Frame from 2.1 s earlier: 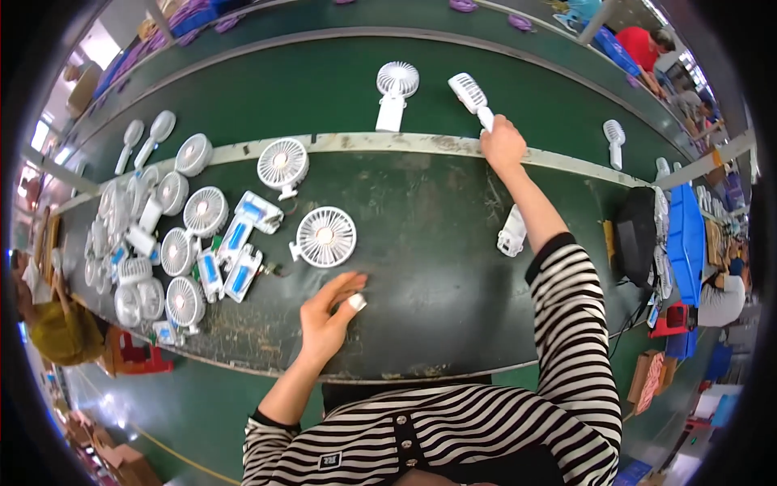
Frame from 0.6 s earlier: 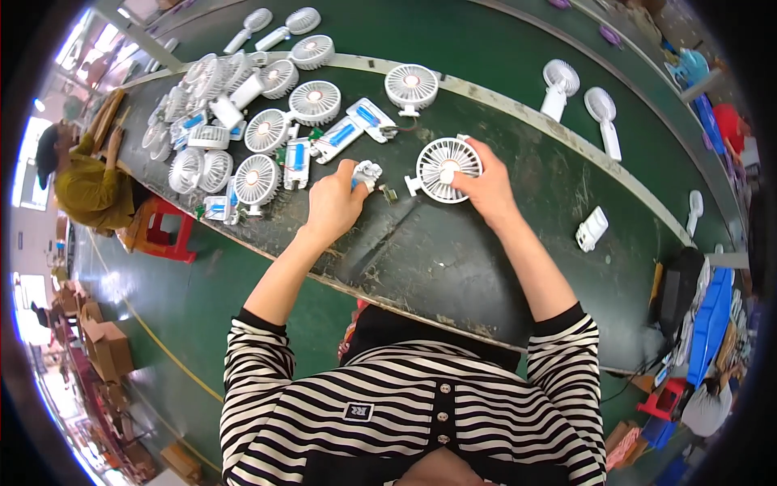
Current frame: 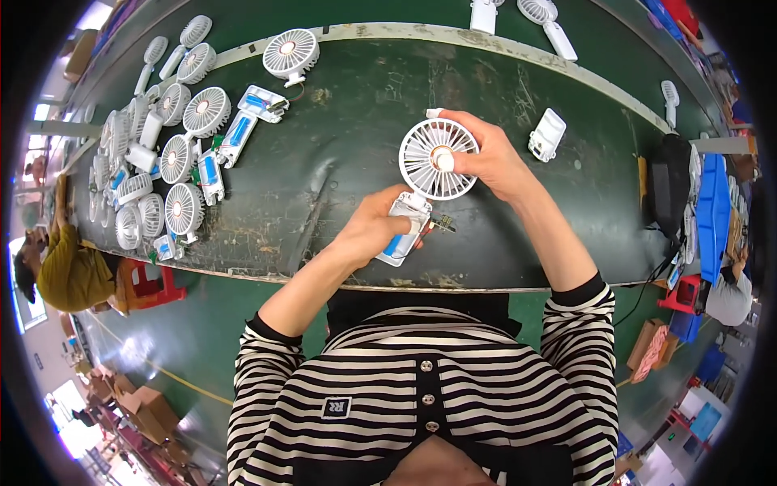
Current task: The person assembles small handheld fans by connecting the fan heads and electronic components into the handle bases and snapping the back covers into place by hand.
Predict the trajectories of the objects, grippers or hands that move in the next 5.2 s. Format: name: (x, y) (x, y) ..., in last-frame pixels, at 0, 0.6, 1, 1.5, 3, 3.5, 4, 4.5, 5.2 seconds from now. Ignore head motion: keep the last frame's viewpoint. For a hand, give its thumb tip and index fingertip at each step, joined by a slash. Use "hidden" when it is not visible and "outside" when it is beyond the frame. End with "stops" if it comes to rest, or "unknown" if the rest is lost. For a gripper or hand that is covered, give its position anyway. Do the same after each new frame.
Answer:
round white fan head: (439, 159) (416, 141) (410, 141) (427, 149) (425, 150) (425, 156) (430, 156) stops
white handle base with blue battery: (402, 230) (399, 218) (397, 219) (413, 229) (429, 230) (427, 234) (431, 233) stops
small green circuit board: (446, 224) (436, 198) (436, 192) (433, 204) (432, 199) (431, 204) stops
left hand: (415, 225)/(425, 205) (411, 184)/(414, 191) (407, 181)/(414, 190) (411, 182)/(430, 195) (417, 185)/(435, 191) (429, 208)/(436, 208) (429, 211)/(438, 206) (438, 225)/(446, 207) (440, 210)/(446, 213)
right hand: (443, 160)/(433, 115) (452, 167)/(454, 131) (454, 205)/(453, 195) (455, 214)/(449, 204) (458, 208)/(451, 198) (452, 221)/(450, 211) (453, 222)/(449, 210) (458, 218)/(456, 210) (459, 219)/(458, 212)

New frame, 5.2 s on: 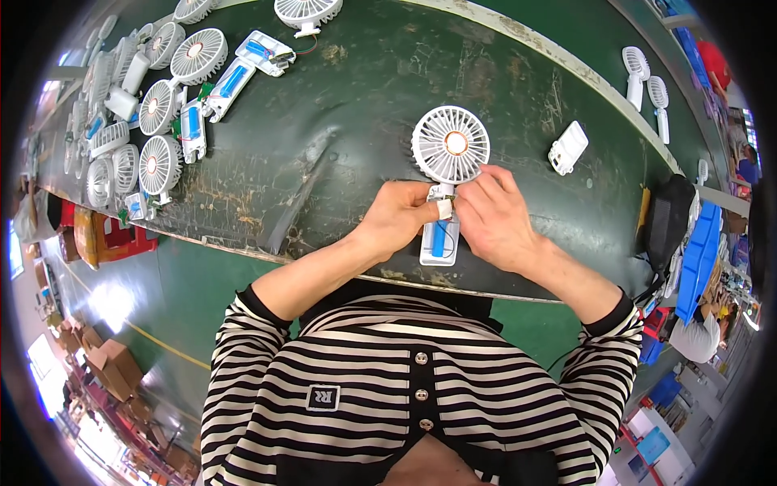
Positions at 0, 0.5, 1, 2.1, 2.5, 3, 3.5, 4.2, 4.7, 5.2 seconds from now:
left hand: (447, 205)/(451, 208) (442, 221)/(456, 204) (441, 221)/(451, 207) (437, 220)/(451, 199) (439, 212)/(453, 195) (439, 213)/(452, 193) (440, 213)/(453, 193) (442, 212)/(454, 197) (447, 198)/(451, 200) (441, 208)/(453, 195)
right hand: (465, 218)/(466, 211) (467, 218)/(466, 208) (463, 222)/(465, 212) (462, 216)/(466, 209) (469, 208)/(464, 200) (474, 205)/(466, 194) (473, 203)/(465, 194) (469, 211)/(467, 199) (463, 219)/(465, 207) (466, 213)/(468, 205)

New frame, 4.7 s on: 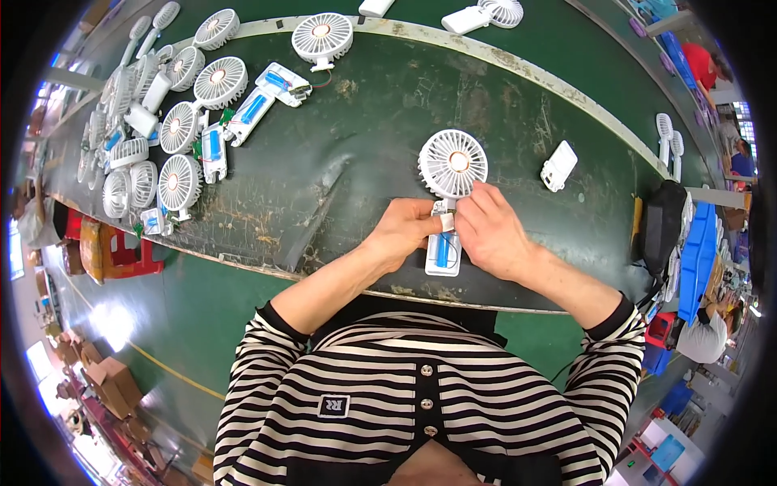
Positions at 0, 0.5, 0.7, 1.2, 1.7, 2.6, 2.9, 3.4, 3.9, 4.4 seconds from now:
round white fan head: (453, 164) (455, 161) (456, 161) (455, 160) (453, 162) (446, 166) (435, 152) (441, 157) (417, 142) (431, 156)
white handle base with blue battery: (443, 241) (445, 239) (446, 238) (450, 241) (447, 240) (437, 243) (431, 229) (432, 231) (438, 230) (428, 240)
small green circuit board: (447, 211) (448, 215) (449, 215) (453, 214) (449, 213) (441, 212) (433, 204) (440, 212) (435, 204) (433, 212)
left hand: (450, 217)/(454, 220) (445, 226)/(456, 215) (445, 228)/(458, 214) (441, 201)/(452, 211) (450, 215)/(454, 218) (439, 218)/(445, 214) (435, 210)/(441, 195) (437, 213)/(439, 196) (431, 205)/(437, 186) (429, 213)/(436, 203)
right hand: (465, 235)/(466, 224) (468, 230)/(470, 222) (470, 228)/(471, 220) (475, 229)/(476, 221) (465, 233)/(468, 223) (462, 234)/(462, 224) (478, 207)/(476, 201) (449, 223)/(447, 226) (459, 220)/(473, 186) (453, 268)/(442, 245)

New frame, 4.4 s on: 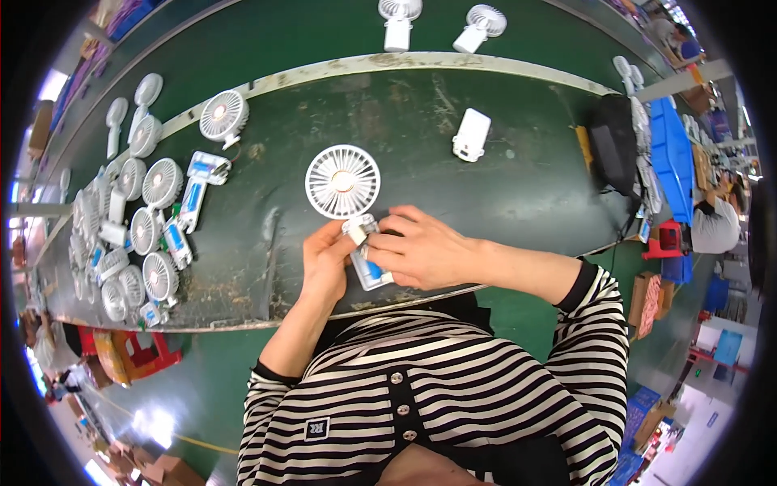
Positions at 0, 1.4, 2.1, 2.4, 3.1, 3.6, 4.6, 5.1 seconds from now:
round white fan head: (342, 182) (338, 200) (338, 197) (338, 196) (327, 196) (303, 115) (403, 0) (403, 0)
white handle base with blue battery: (368, 255) (380, 262) (380, 258) (379, 256) (379, 258) (365, 162) (424, 28) (424, 28)
white plastic handle cover: (471, 135) (402, 253) (383, 256) (381, 255) (380, 257) (366, 161) (423, 27) (423, 27)
round white fan head: (223, 115) (223, 115) (223, 115) (223, 115) (223, 115) (223, 115) (263, 107) (383, 127)
white handle base with blue battery: (209, 168) (209, 168) (209, 168) (209, 168) (209, 168) (209, 168) (239, 169) (370, 228)
small green circuit board: (222, 170) (222, 170) (222, 170) (222, 170) (222, 170) (222, 170) (244, 167) (374, 204)
left hand: (358, 232)/(364, 220) (363, 232)/(380, 227) (364, 225)/(382, 226) (372, 228)/(383, 227) (372, 240)/(375, 224) (336, 191)/(332, 165) (230, 169)/(227, 163) (347, 226)/(334, 191)
right hand: (396, 272)/(375, 256) (411, 271)/(413, 235) (391, 274)/(392, 241) (389, 273)/(391, 239) (377, 261)/(370, 249) (365, 167)/(364, 158) (266, 114)/(283, 71) (384, 133)/(405, 101)

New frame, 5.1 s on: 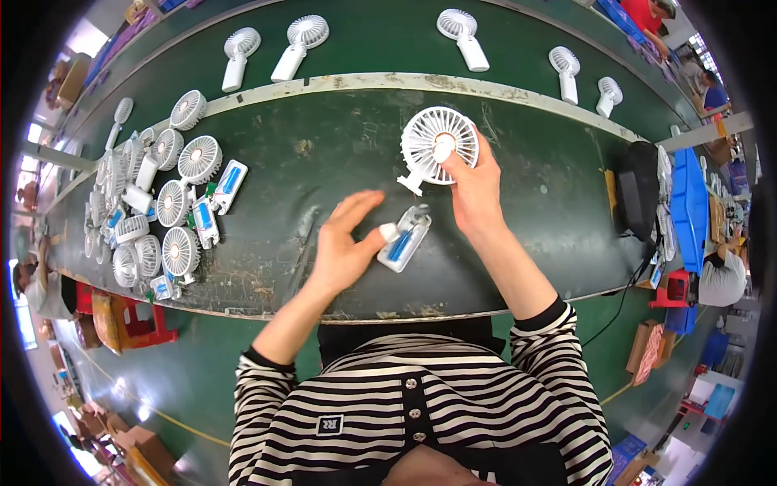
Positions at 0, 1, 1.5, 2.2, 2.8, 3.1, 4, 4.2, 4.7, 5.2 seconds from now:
round white fan head: (439, 146) (438, 154) (459, 165) (454, 156) (476, 178) (478, 191) (452, 203) (428, 204) (415, 199) (403, 194)
white handle base with blue battery: (404, 238) (404, 238) (404, 238) (404, 238) (404, 238) (415, 247) (401, 265) (408, 273) (401, 270) (392, 271)
small green circuit board: (418, 217) (428, 217) (433, 217) (428, 237) (425, 253) (426, 258) (427, 271) (432, 282) (427, 273) (405, 255)
left hand: (388, 234)/(380, 199) (416, 213)/(415, 195) (437, 225)/(433, 195) (411, 212)/(419, 203) (368, 215)/(369, 191) (408, 247)/(412, 229) (415, 255)/(416, 241) (422, 265)/(424, 247) (413, 242)/(414, 242) (395, 224)/(408, 235)
right hand: (439, 151)/(458, 124) (434, 160)/(457, 142) (457, 168)/(467, 149) (445, 162)/(472, 138) (474, 185)/(488, 159) (478, 197)/(487, 166) (453, 213)/(465, 173) (428, 213)/(436, 173) (416, 205)/(423, 171) (420, 265)/(420, 254)

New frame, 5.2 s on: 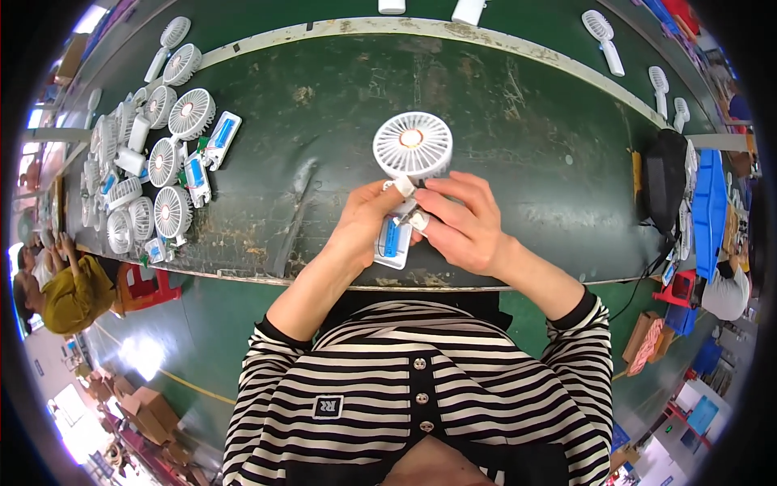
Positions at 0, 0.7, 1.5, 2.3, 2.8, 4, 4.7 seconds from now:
round white fan head: (413, 147) (448, 177) (415, 152) (415, 154) (414, 153) (421, 150) (395, 134)
white handle base with blue battery: (395, 233) (402, 257) (419, 231) (418, 235) (418, 233) (423, 233) (398, 215)
small green circuit board: (410, 217) (398, 229) (422, 197) (421, 200) (419, 202) hidden (400, 190)
left hand: (402, 181)/(415, 194) (428, 217)/(437, 227) (401, 180)/(426, 186) (404, 183)/(427, 190) (405, 189)/(423, 196) (421, 208)/(426, 202) (399, 195)/(403, 179)
right hand: (427, 229)/(428, 217) (432, 243)/(423, 225) (450, 202)/(441, 195) (451, 206)/(441, 198) (443, 222)/(439, 207) (437, 221)/(433, 206) (440, 182)/(434, 180)

